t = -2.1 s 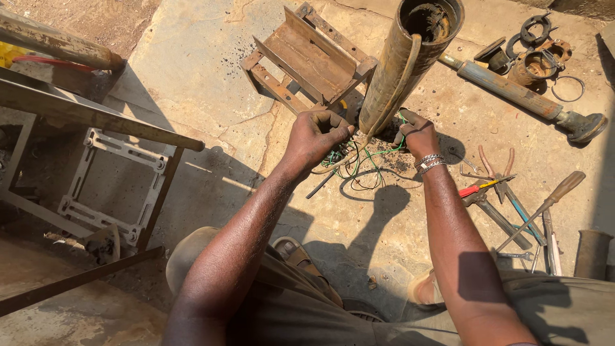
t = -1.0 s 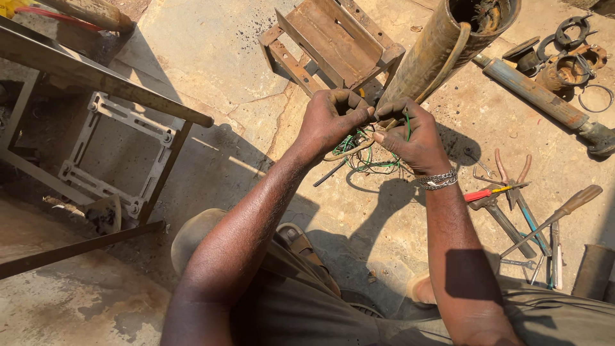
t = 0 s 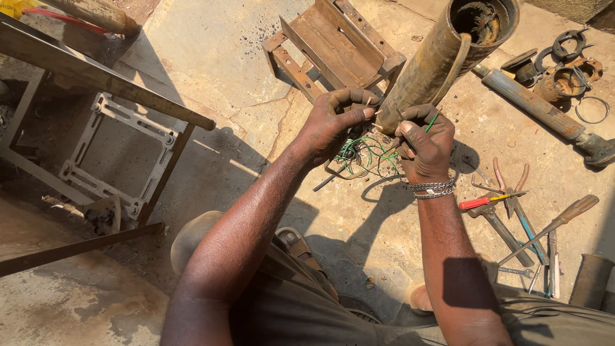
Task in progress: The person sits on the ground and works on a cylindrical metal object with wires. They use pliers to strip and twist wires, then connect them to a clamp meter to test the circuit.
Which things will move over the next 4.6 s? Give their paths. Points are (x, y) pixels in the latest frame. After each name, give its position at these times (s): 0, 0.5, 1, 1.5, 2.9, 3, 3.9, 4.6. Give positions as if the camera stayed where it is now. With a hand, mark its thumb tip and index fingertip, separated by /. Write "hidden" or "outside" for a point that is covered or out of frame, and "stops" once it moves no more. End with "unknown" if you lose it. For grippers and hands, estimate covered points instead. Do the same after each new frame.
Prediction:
green test wire: (386, 156) (383, 159) (415, 155) (413, 145) (407, 143) (409, 141) (375, 163) (367, 168)
flat tan pump cable: (438, 96) (434, 95) (415, 115) (408, 118) (409, 120) (409, 121) (425, 99) (422, 102)
thin dark test wire: (365, 163) (366, 160) (389, 139) (372, 160) (373, 156) (374, 155) (371, 148) (359, 150)
left hand: (369, 112)/(373, 102) (373, 115)/(373, 98) (361, 107)/(348, 78) (359, 116)/(345, 83) (369, 116)/(356, 83) (369, 116)/(357, 84) (364, 106)/(355, 79) (364, 108)/(364, 84)
right hand: (402, 125)/(406, 116) (391, 129)/(394, 122) (492, 97)/(462, 98) (460, 84)/(462, 80) (448, 99)/(451, 80) (449, 98)/(451, 80) (380, 118)/(383, 112) (371, 126)/(372, 126)

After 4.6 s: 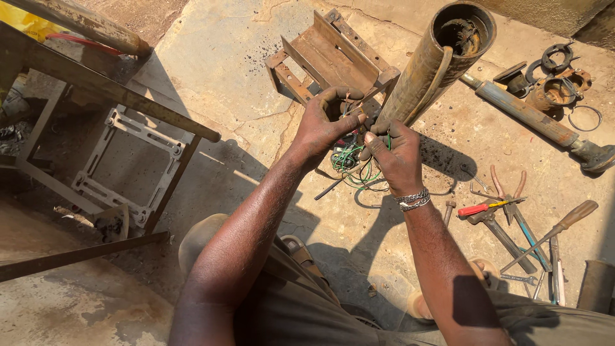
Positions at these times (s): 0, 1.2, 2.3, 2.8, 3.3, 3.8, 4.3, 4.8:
green test wire: (365, 175) (391, 149) (406, 156) (372, 181) (368, 219) (372, 204) (427, 206) (419, 213)
flat tan pump cable: (415, 111) (403, 127) (400, 131) (406, 125) (397, 146) (385, 145) (372, 140) (372, 136)
thin dark test wire: (357, 159) (367, 166) (368, 167) (354, 200) (364, 238) (373, 242) (390, 206) (376, 219)
left hand: (360, 119)/(360, 96) (351, 119)/(344, 96) (357, 124)/(351, 101) (353, 183)/(346, 156) (368, 221)/(365, 196) (363, 220)/(361, 197) (359, 216)/(362, 199) (351, 202)/(351, 187)
right hand: (368, 135)/(369, 135) (430, 107)/(442, 84) (443, 111)/(447, 79) (379, 165)/(376, 160) (354, 184)/(356, 175) (387, 197)/(390, 193) (445, 161)/(452, 152) (413, 191)/(437, 153)

